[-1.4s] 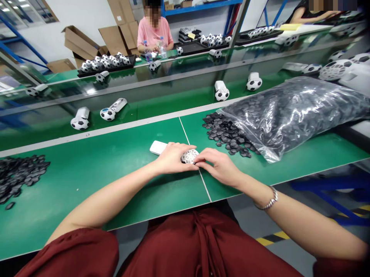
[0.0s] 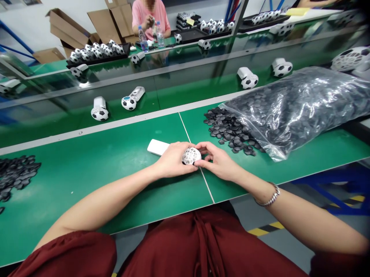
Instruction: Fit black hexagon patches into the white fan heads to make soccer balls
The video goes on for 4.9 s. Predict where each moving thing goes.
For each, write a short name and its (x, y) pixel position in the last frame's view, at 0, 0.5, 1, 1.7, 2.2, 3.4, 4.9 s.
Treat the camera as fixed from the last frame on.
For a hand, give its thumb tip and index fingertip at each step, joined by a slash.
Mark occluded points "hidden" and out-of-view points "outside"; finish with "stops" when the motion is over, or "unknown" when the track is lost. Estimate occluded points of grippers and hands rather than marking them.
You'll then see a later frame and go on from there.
white handheld fan with round head: (191, 156) (191, 159) (191, 161) (192, 161) (191, 162) (184, 163) (179, 160)
black hexagon patch: (194, 163) (194, 166) (188, 168) hidden hidden (175, 166) hidden
black hexagon patch: hidden (221, 143) (204, 158) (198, 166) (196, 167) (187, 168) (175, 166)
black hexagon patch: hidden hidden hidden hidden hidden (213, 136) (184, 163)
left hand: (198, 168)/(198, 149) (195, 173)/(199, 150) (183, 173)/(197, 153) (198, 172)/(198, 155) (199, 172)/(197, 157) (187, 175)/(190, 154) (185, 166)/(185, 156)
right hand: (195, 163)/(194, 150) (221, 143)/(220, 142) (208, 155)/(206, 156) (198, 167)/(200, 167) (196, 165)/(200, 163) (214, 138)/(214, 139) (184, 163)/(189, 162)

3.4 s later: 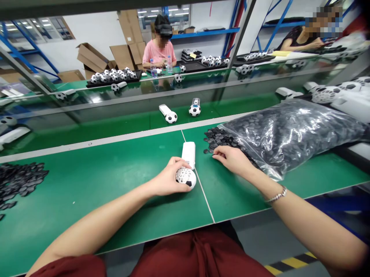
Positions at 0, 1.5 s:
black hexagon patch: (189, 183) (177, 181)
black hexagon patch: (213, 154) (186, 178)
left hand: (188, 190)/(192, 170) (187, 181)/(187, 171)
right hand: (215, 156)/(214, 157) (186, 178)/(191, 177)

